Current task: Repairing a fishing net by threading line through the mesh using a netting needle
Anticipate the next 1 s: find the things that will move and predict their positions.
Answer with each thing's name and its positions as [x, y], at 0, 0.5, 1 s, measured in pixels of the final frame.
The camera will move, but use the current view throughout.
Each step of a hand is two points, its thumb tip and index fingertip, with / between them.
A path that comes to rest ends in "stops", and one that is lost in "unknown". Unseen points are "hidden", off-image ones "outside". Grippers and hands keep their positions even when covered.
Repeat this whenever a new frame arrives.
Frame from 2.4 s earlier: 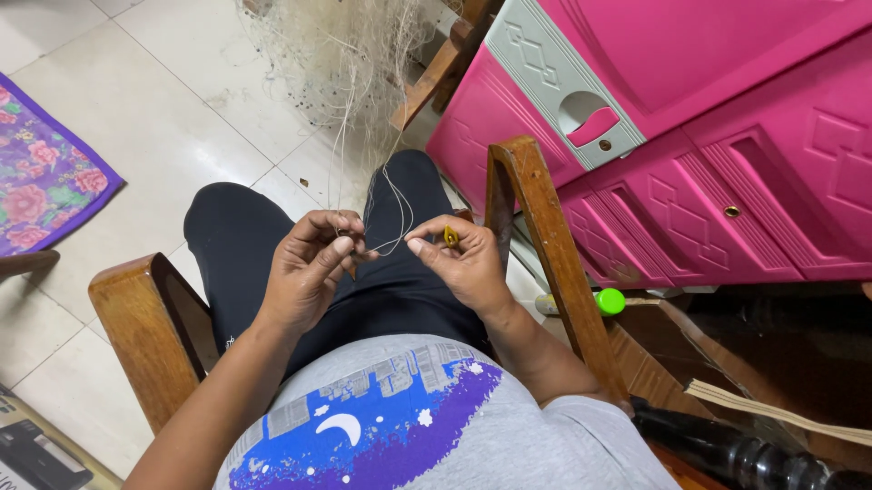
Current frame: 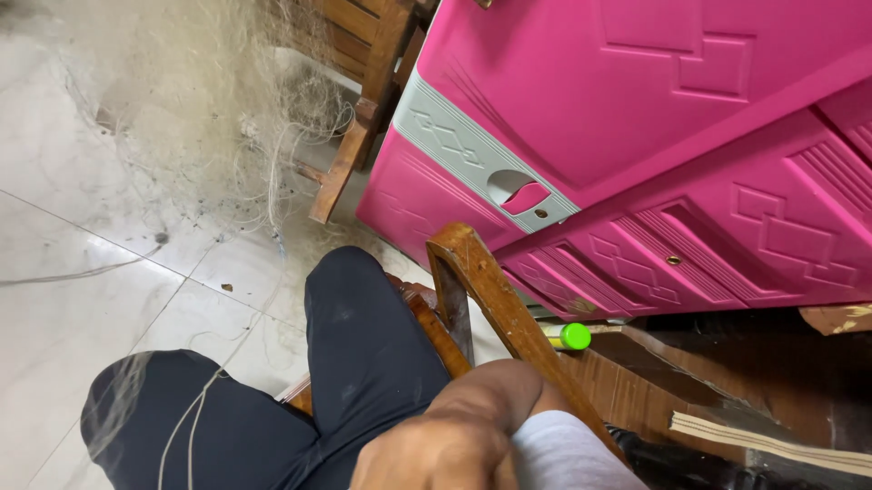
translucent fishing net with white cord: [184, 116] [176, 123] [249, 177]
right hand: [468, 348]/[461, 358] [431, 423]/[411, 430] [430, 457]/[401, 464]

